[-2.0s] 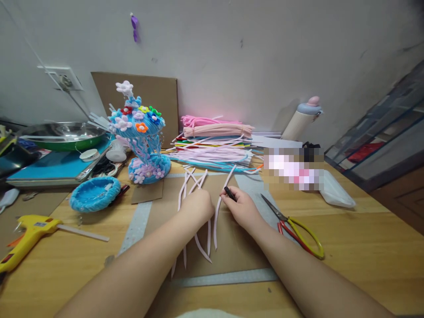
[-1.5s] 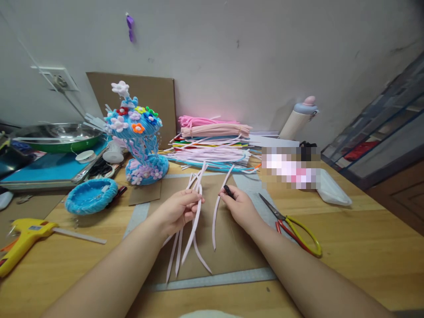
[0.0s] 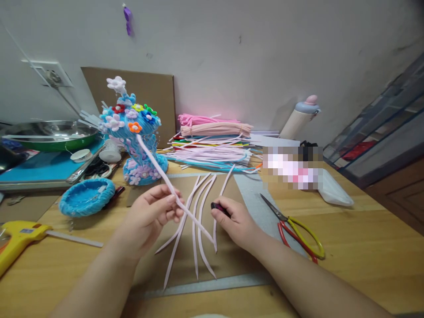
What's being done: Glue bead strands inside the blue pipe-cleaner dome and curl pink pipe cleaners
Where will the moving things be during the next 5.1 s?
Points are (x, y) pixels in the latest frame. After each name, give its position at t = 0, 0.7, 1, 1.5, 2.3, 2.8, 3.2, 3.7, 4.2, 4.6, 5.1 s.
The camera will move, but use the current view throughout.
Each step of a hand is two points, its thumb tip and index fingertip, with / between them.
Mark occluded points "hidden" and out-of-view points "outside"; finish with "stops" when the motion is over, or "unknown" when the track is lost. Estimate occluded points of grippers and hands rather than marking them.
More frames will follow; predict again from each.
pale pink pipe cleaner: (174, 193) (113, 181) (123, 186) (123, 186) (122, 186) (121, 185) (122, 184) (120, 178) (117, 172) (116, 175) (136, 181)
small black lighter: (221, 209) (222, 211) (224, 211) (224, 211) (223, 211) (223, 211) (224, 211) (224, 210) (221, 211) (222, 210) (228, 223)
left hand: (180, 197)/(179, 194) (123, 187)/(124, 183) (126, 188)/(129, 183) (127, 189)/(129, 184) (125, 189)/(129, 184) (125, 189)/(129, 184) (126, 188)/(129, 186) (130, 186)/(132, 180) (133, 184)/(132, 176) (129, 185)/(130, 176) (147, 191)/(150, 188)
right hand: (211, 210)/(217, 217) (212, 213)/(220, 213) (213, 214)/(221, 210) (214, 214)/(220, 210) (214, 214)/(219, 210) (213, 214)/(219, 210) (214, 213)/(219, 210) (214, 211)/(219, 209) (211, 213)/(217, 212) (211, 213)/(216, 209) (208, 223)/(209, 214)

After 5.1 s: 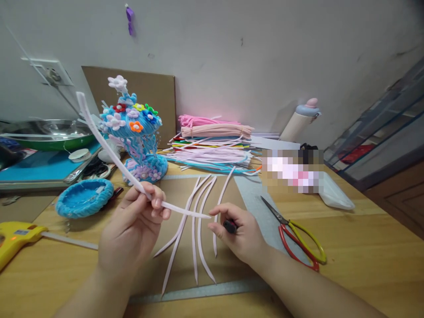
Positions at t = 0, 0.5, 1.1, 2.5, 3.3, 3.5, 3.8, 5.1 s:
pale pink pipe cleaner: (135, 183) (135, 182) (132, 183) (108, 205) (149, 201) (138, 205) (134, 210) (132, 250)
small black lighter: (229, 226) (230, 226) (231, 225) (228, 210) (227, 215) (226, 216) (225, 222) (228, 228)
left hand: (147, 193)/(150, 190) (150, 195)/(153, 193) (150, 197)/(151, 197) (174, 197)/(174, 196) (193, 214)/(192, 210) (194, 216)/(196, 215) (199, 221)/(202, 224) (202, 225)/(205, 228)
right hand: (209, 226)/(209, 217) (211, 222)/(210, 219) (213, 218)/(212, 221) (211, 208)/(215, 219) (208, 214)/(210, 223) (209, 214)/(209, 222) (206, 222)/(203, 223) (211, 224)/(208, 222)

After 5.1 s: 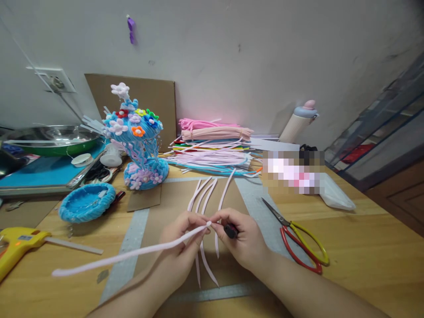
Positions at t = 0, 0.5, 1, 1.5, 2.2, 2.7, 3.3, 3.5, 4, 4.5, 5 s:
pale pink pipe cleaner: (136, 254) (127, 278) (139, 280) (144, 281) (141, 278) (137, 279) (151, 276) (156, 278) (155, 280) (158, 282) (150, 281)
small black lighter: (230, 231) (228, 236) (223, 240) (222, 240) (227, 240) (225, 237) (226, 237) (223, 237) (222, 239) (221, 242) (224, 245)
left hand: (205, 228)/(207, 231) (204, 231)/(211, 235) (208, 236)/(216, 237) (208, 238)/(215, 242) (204, 232)/(213, 235) (205, 232)/(214, 235) (203, 235)/(214, 233) (204, 235)/(215, 237) (207, 239)/(213, 241) (205, 241)/(211, 246) (206, 236)/(213, 238)
right hand: (213, 226)/(210, 225) (214, 231)/(211, 230) (219, 242)/(216, 240) (220, 244)/(219, 242) (213, 233)/(209, 233) (217, 236)/(212, 233) (215, 232)/(211, 230) (217, 236)/(212, 232) (220, 242)/(216, 238) (218, 244)/(216, 241) (216, 236)/(210, 237)

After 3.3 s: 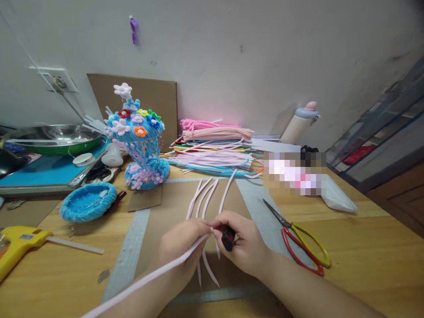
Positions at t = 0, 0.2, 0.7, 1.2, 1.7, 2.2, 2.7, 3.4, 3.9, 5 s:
pale pink pipe cleaner: (152, 276) (157, 278) (157, 280) (160, 282) (152, 281) (144, 278) (149, 281) (143, 287) (147, 281) (159, 274)
small black lighter: (228, 238) (225, 238) (223, 239) (223, 243) (226, 246) (227, 245) (227, 244) (227, 245) (229, 246) (227, 243)
left hand: (205, 235)/(216, 233) (206, 236)/(216, 237) (208, 240)/(215, 242) (206, 242)/(212, 246) (208, 237)/(215, 239) (207, 238)/(213, 241) (208, 240)/(213, 241) (208, 242)/(214, 245) (208, 239)/(216, 242) (206, 239)/(212, 241)
right hand: (217, 233)/(212, 231) (218, 236)/(214, 233) (222, 242)/(218, 239) (219, 244)/(218, 241) (218, 236)/(212, 238) (217, 237)/(216, 240) (221, 243)/(219, 242) (221, 246)/(221, 244) (219, 240)/(217, 241) (217, 241)/(218, 241)

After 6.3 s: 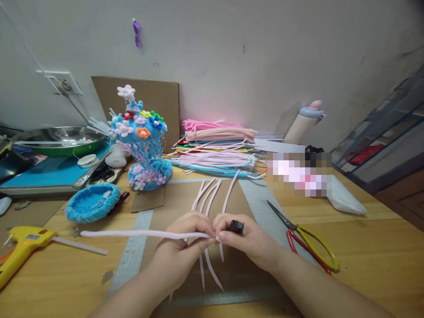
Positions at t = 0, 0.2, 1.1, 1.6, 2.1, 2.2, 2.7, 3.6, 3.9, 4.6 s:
pale pink pipe cleaner: (151, 233) (159, 228) (165, 219) (161, 246) (166, 249) (166, 250) (168, 253) (171, 252) stops
small black lighter: (236, 227) (235, 227) (236, 219) (233, 224) (238, 231) (238, 242) (238, 239) (234, 239) stops
left hand: (215, 235)/(216, 241) (215, 233)/(215, 238) (202, 221)/(200, 220) (206, 227)/(208, 229) (205, 227)/(206, 229) (206, 227)/(207, 229) (211, 231)/(211, 230) (210, 228)/(209, 230) stops
right hand: (216, 234)/(220, 244) (216, 232)/(220, 242) (217, 224)/(219, 233) (216, 225)/(215, 240) (215, 230)/(216, 234) (217, 232)/(216, 236) (221, 231)/(221, 240) (217, 231)/(217, 235) stops

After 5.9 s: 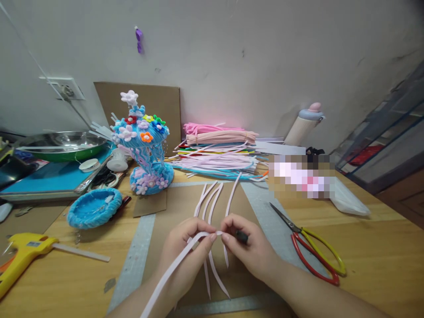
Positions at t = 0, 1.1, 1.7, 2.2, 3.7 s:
pale pink pipe cleaner: (177, 261) (180, 259) (132, 240) (166, 249) (177, 247)
small black lighter: (241, 237) (246, 226) (245, 223) (241, 219) (248, 211)
left hand: (213, 233)/(214, 236) (213, 231)/(213, 229) (207, 222)/(206, 223) (210, 225)/(207, 225) (209, 228)/(208, 228)
right hand: (221, 235)/(223, 240) (224, 226)/(230, 236) (225, 226)/(232, 236) (223, 219)/(226, 226) (232, 209)/(237, 218)

